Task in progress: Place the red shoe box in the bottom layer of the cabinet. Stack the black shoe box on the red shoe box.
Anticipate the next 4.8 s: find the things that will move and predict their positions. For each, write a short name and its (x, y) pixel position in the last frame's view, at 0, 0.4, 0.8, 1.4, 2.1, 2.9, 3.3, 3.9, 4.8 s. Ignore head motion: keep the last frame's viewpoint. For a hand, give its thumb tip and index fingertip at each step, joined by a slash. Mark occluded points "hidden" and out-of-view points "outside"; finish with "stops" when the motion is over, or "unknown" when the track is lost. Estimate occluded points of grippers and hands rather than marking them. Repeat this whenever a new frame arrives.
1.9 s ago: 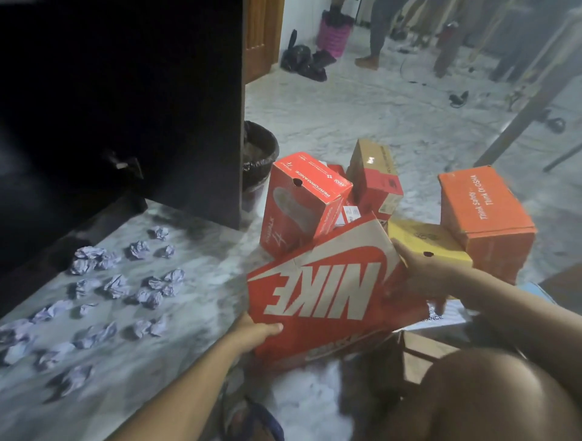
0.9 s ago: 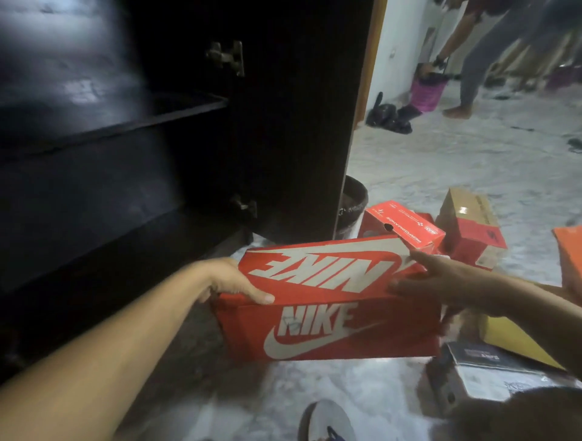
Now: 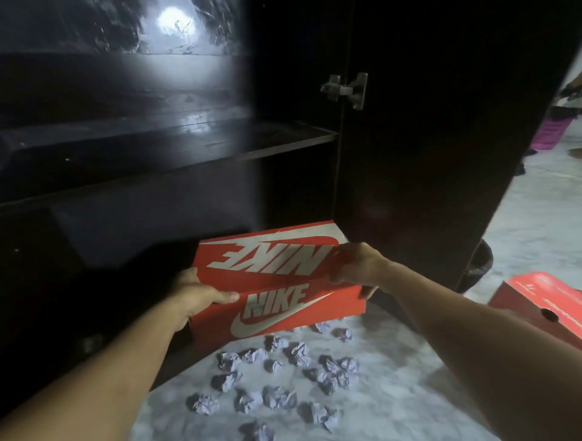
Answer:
red Nike shoe box: (273, 282) (249, 269) (248, 256) (245, 242) stops
left hand: (241, 303)/(226, 277) (231, 298)/(208, 277) (230, 282)/(211, 273) (228, 279)/(210, 252) (295, 297)/(278, 282) outside outside outside unknown
right hand: (329, 281)/(330, 261) (295, 273)/(298, 255) (287, 257)/(286, 252) (277, 263)/(268, 235) (327, 271)/(323, 253) outside outside unknown

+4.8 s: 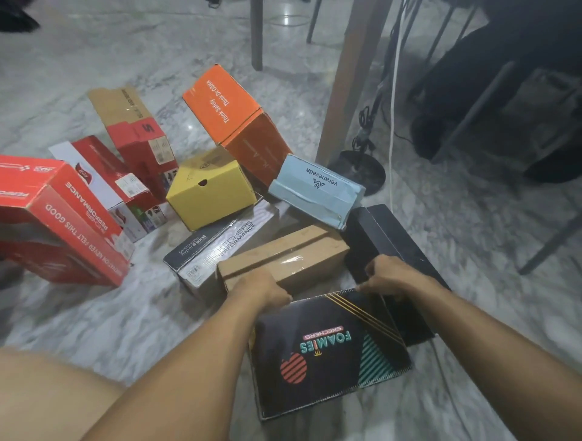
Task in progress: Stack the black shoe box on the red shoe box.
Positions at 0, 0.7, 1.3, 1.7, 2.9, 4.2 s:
black patterned Foamies shoe box: (327, 350) (332, 352) (204, 413) outside hidden hidden
left hand: (289, 296)/(273, 292) (282, 359)/(265, 341) (183, 355)/(135, 330) outside unknown
right hand: (355, 288)/(370, 277) (360, 317)/(376, 278) (325, 376)/(300, 263) (121, 291)/(83, 190) outside outside

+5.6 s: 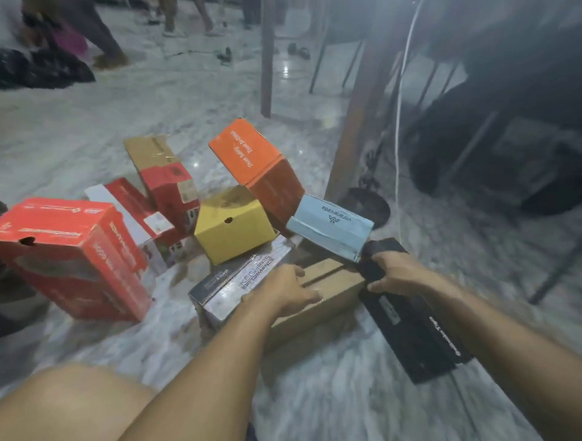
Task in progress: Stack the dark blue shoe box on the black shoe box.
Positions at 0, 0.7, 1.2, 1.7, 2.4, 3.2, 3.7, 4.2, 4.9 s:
dark blue Onitsuka Tiger shoe box: (414, 314) (407, 318) (379, 342) (375, 343) (367, 323) (74, 247) outside outside outside
left hand: (326, 297)/(302, 274) (364, 321)/(347, 308) (370, 361)/(341, 332) (365, 404)/(328, 320) (294, 370)/(291, 302) outside unknown
right hand: (367, 290)/(374, 268) (394, 314)/(433, 292) (383, 307)/(388, 315) (434, 348)/(394, 279) (436, 332)/(413, 276) (166, 243)/(155, 169) outside outside outside

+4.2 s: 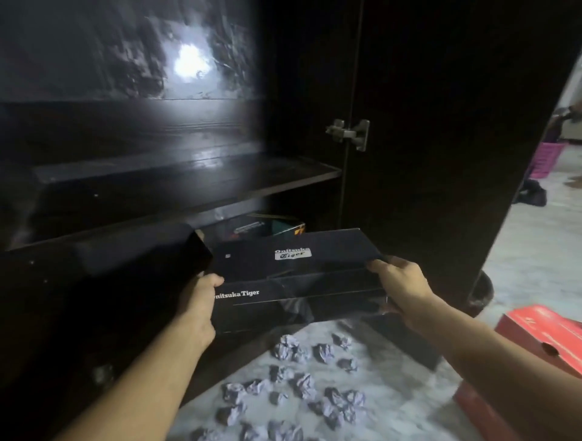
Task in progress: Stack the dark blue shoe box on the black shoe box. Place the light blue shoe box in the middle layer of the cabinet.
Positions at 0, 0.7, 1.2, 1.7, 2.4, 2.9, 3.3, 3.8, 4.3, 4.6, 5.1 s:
dark blue Onitsuka Tiger shoe box: (296, 277) (259, 232) (255, 225) (256, 222) (261, 226) stops
left hand: (227, 280)/(226, 278) (217, 235)/(201, 232) (226, 243)/(194, 235) (233, 250)/(220, 241) (279, 258)/(263, 251) (483, 342)/(446, 302) outside outside outside outside outside
right hand: (368, 262)/(367, 259) (302, 231)/(321, 222) (268, 247)/(279, 213) (267, 239)/(275, 207) (311, 250)/(310, 231) (546, 362)/(543, 356) outside unknown

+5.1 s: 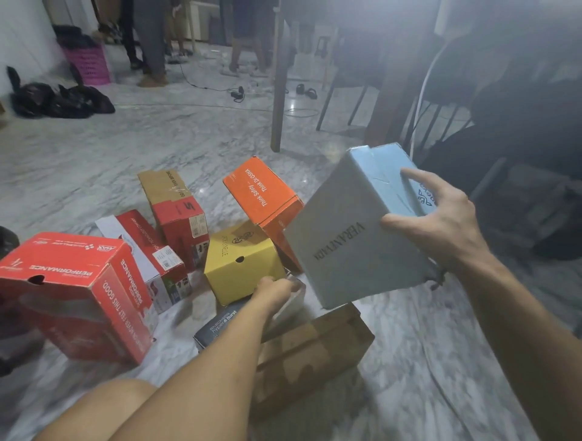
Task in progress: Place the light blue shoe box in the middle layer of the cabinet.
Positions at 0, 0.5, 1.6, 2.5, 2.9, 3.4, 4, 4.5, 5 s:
light blue Veranevada shoe box: (364, 227) (309, 251) outside hidden hidden hidden hidden hidden hidden
left hand: (300, 279)/(285, 284) (252, 268)/(245, 272) unknown
right hand: (383, 217)/(401, 168) (365, 207)/(352, 215) outside unknown

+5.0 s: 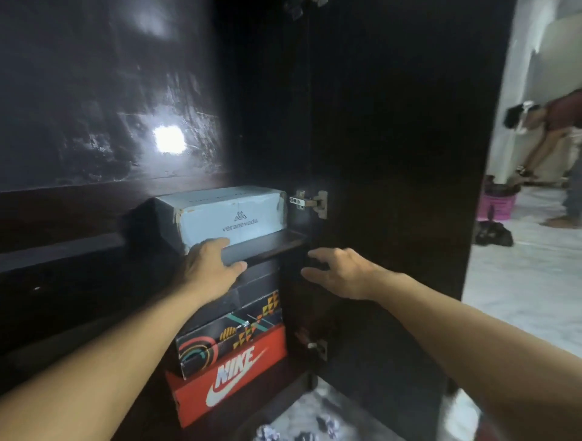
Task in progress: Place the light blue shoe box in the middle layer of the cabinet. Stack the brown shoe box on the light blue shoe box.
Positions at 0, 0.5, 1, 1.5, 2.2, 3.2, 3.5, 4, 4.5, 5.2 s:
plain brown cardboard shoe box: hidden hidden hidden hidden hidden outside (342, 297) (227, 181) (215, 179) (216, 180)
left hand: (246, 263)/(227, 239) outside/(534, 412) outside unknown
right hand: (301, 271)/(309, 253) outside unknown

